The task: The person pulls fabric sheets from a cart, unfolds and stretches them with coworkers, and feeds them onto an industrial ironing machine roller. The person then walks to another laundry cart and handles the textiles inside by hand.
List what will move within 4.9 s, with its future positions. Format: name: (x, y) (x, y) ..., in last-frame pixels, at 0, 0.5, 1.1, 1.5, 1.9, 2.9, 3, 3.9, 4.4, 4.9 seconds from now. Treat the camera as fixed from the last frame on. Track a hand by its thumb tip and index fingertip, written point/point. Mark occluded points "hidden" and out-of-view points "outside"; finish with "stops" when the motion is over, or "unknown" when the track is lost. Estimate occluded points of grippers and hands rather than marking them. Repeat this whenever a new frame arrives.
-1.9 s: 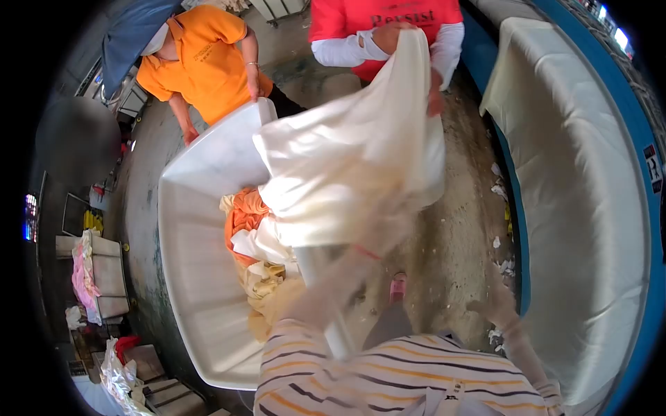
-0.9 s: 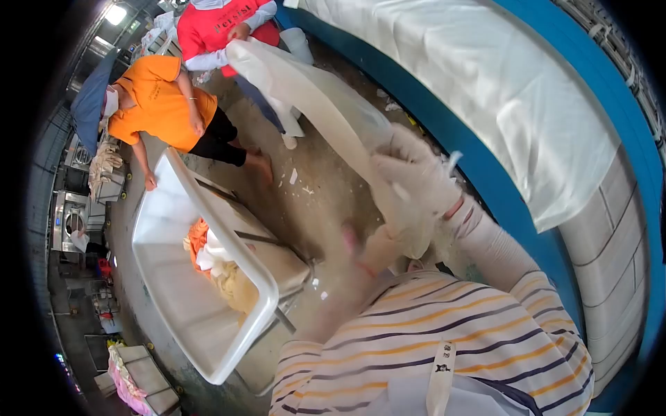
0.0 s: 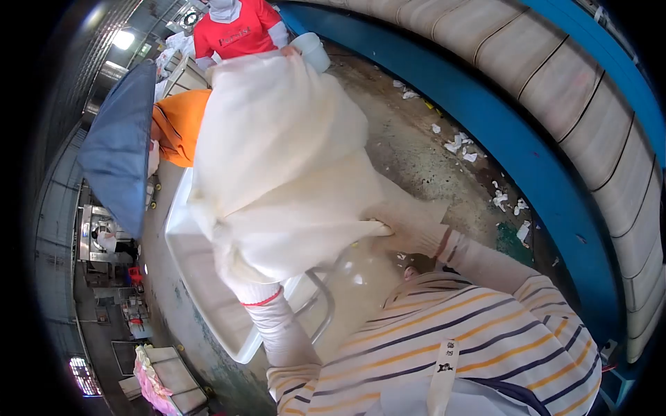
off-white fabric sheet: (286, 166) (302, 207) (356, 167) (440, 112) (446, 103) (472, 43) (471, 44) (311, 36) stops
large pale yellow sheet: hidden hidden hidden hidden (142, 158) (142, 158) (142, 158) (134, 154) (251, 180) (319, 221)
left hand: (232, 229)/(236, 204) (291, 263)/(306, 221) (405, 214)/(393, 200) (404, 233)/(397, 221) (452, 237)/(447, 223) (557, 194)/(564, 182) (537, 197)/(541, 184) (169, 255)/(151, 273) (310, 115)/(310, 109) (410, 233)/(387, 192)
right hand: (379, 228)/(373, 213) (441, 262)/(432, 255) (483, 256)/(455, 248) (612, 127)/(603, 94) (599, 108)/(586, 94) (552, 112)/(554, 80) (563, 99)/(564, 72) (368, 119)/(357, 99) (342, 227)/(332, 212) (481, 199)/(471, 185)

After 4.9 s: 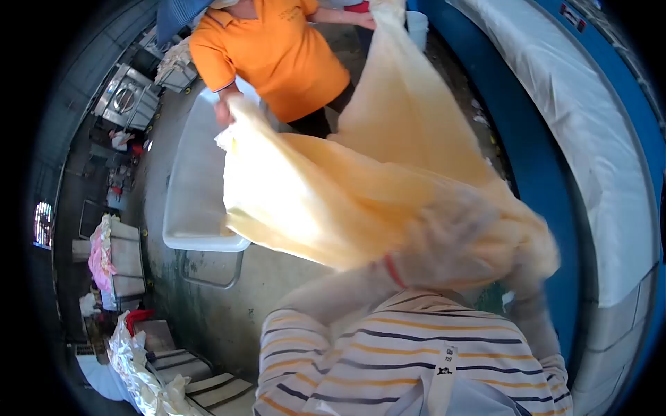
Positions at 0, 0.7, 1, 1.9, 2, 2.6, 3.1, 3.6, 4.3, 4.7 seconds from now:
large pale yellow sheet: (380, 187) (424, 194) (458, 213) (575, 321) (578, 316) (444, 321) (481, 325) (494, 293) (568, 253) (600, 301)
left hand: (479, 248)/(487, 202) (315, 187)/(315, 184) (353, 214)/(354, 200) (483, 370)/(487, 349) (475, 373)/(478, 355) (363, 393)/(365, 375) (371, 366)/(373, 348) (445, 335)/(448, 312) (510, 393)/(516, 379) (549, 407)/(552, 399)
right hand: (521, 250)/(519, 234) (619, 333)/(622, 316) (626, 350)/(630, 333) (613, 332)/(617, 313) (489, 369)/(492, 356) (469, 321)/(471, 313) (541, 356)/(541, 345) outside/(569, 409) (634, 295)/(645, 287) (572, 402)/(580, 397)

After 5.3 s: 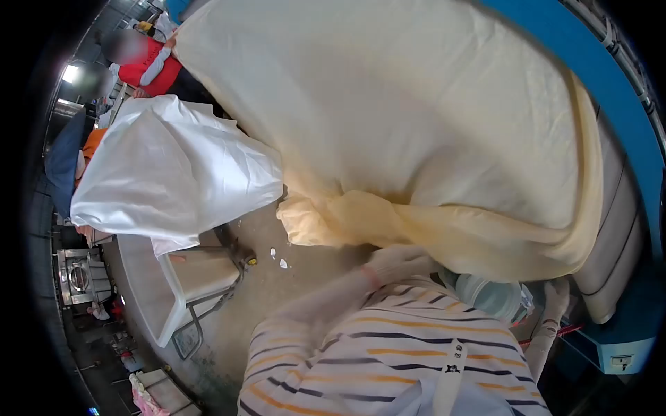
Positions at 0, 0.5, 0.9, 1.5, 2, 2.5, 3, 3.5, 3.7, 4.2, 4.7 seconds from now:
large pale yellow sheet: (406, 130) (406, 130) (443, 140) (423, 125) outside stops
bright white fabric sheet: (172, 168) (172, 168) (172, 168) (172, 168) (161, 144) (180, 124) (213, 69) (226, 88) (227, 96) (253, 53) (293, 40)
left hand: (429, 265)/(428, 259) (381, 284)/(383, 269) (385, 281)/(392, 266) (242, 240)/(230, 250) (168, 203)/(159, 203) (264, 177)/(269, 165) (235, 125)/(235, 108) (239, 149)/(234, 130) (253, 174)/(250, 163) (303, 134)/(306, 114) (332, 150)/(338, 142)
right hand: (547, 280)/(557, 269) (554, 288)/(555, 283) (486, 235)/(494, 226) (532, 237)/(533, 235) (500, 257)/(507, 254) (198, 173)/(203, 146) (251, 37)/(245, 41) (306, 46)/(305, 43) (298, 20)/(298, 18) outside (479, 10)/(473, 7)

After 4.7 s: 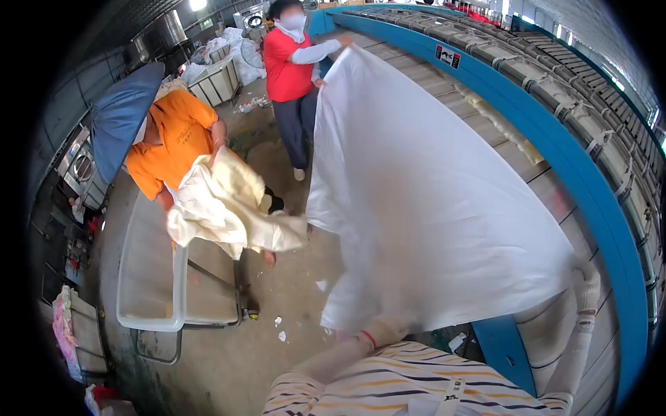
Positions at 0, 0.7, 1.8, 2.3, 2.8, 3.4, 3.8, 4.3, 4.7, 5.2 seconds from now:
bright white fabric sheet: (427, 198) (428, 180) (412, 148) (412, 148) (412, 148) hidden hidden hidden hidden hidden
small yellow fabric sheet: (241, 182) (241, 182) (281, 108) (284, 136) (317, 169) (317, 201) (403, 190) (420, 171) (403, 151) (367, 113)
cream satin sheet: (213, 216) (213, 216) (213, 216) (213, 216) (213, 216) (213, 216) (213, 216) (238, 188) (268, 167) (304, 134)
left hand: (406, 328)/(413, 321) (181, 280)/(171, 291) (297, 169)/(299, 169) (278, 101)/(283, 103) (324, 205)/(333, 189) (327, 260)/(330, 238) (237, 280)/(226, 274) (169, 255)/(162, 256) (268, 232)/(269, 219) (331, 208)/(332, 211)
right hand: (579, 272)/(576, 264) (522, 237)/(529, 215) (368, 296)/(375, 288) (320, 169)/(328, 163) (373, 285)/(378, 279) (404, 315)/(401, 296) (509, 232)/(510, 222) (524, 195)/(535, 183) (453, 165)/(460, 149) (329, 136)/(327, 132)

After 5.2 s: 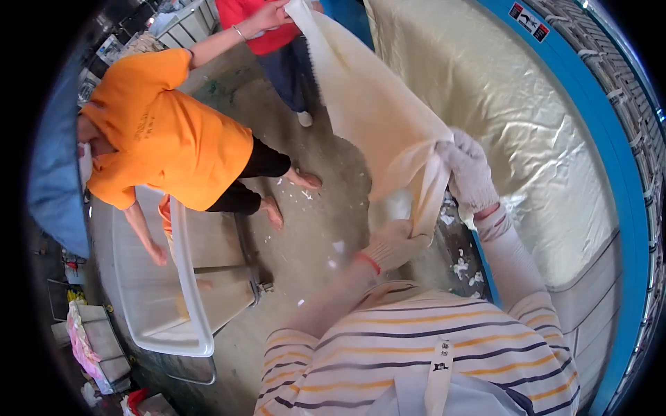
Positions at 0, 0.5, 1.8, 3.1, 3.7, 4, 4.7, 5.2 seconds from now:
small yellow fabric sheet: (515, 135) (538, 172) hidden hidden hidden hidden hidden hidden
cream satin sheet: (380, 120) (397, 116) (489, 234) (543, 177) (543, 177) (543, 177) (543, 177) hidden
torn yellow fabric sheet: hidden hidden (257, 274) (262, 171) (459, 226) (495, 252) (496, 246) (419, 285)
left hand: (426, 242)/(418, 237) (417, 270)/(414, 264) (476, 290)/(479, 286) (293, 222)/(283, 205) (459, 250)/(453, 235) (520, 304)/(517, 292) (464, 297)/(462, 292) (401, 320)/(397, 311)
right hand: (443, 147)/(435, 135) (459, 94)/(460, 78) (566, 302)/(568, 291) (426, 225)/(435, 190) (508, 274)/(509, 264) (484, 304)/(489, 288) (489, 334)/(505, 292) (459, 285)/(458, 264)

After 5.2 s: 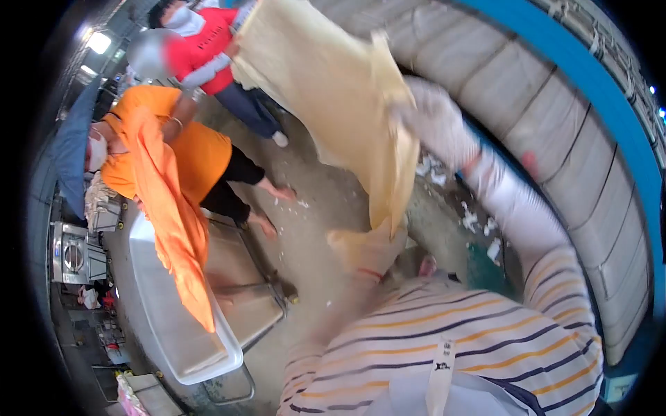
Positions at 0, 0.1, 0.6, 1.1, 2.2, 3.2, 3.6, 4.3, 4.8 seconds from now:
torn yellow fabric sheet: (338, 104) (359, 110) (434, 85) (534, 69) (440, 23) hidden hidden hidden hidden
orange fabric sheet: (172, 213) (172, 213) (172, 213) (172, 213) (263, 80) (449, 129) (435, 140) (429, 74) (428, 80)
left hand: (403, 230)/(396, 225) (416, 238)/(410, 232) (544, 215)/(538, 179) (599, 264)/(600, 257) (304, 180)/(293, 168) (371, 142)/(383, 141) (386, 168)/(382, 163) (535, 174)/(531, 150) (351, 231)/(339, 224)
right hand: (393, 104)/(385, 94) (408, 58)/(406, 55) (513, 70)/(506, 58) (563, 166)/(561, 136) (354, 200)/(344, 174) (560, 144)/(557, 115) (548, 203)/(547, 174) (582, 101)/(571, 92) (579, 92)/(581, 86)

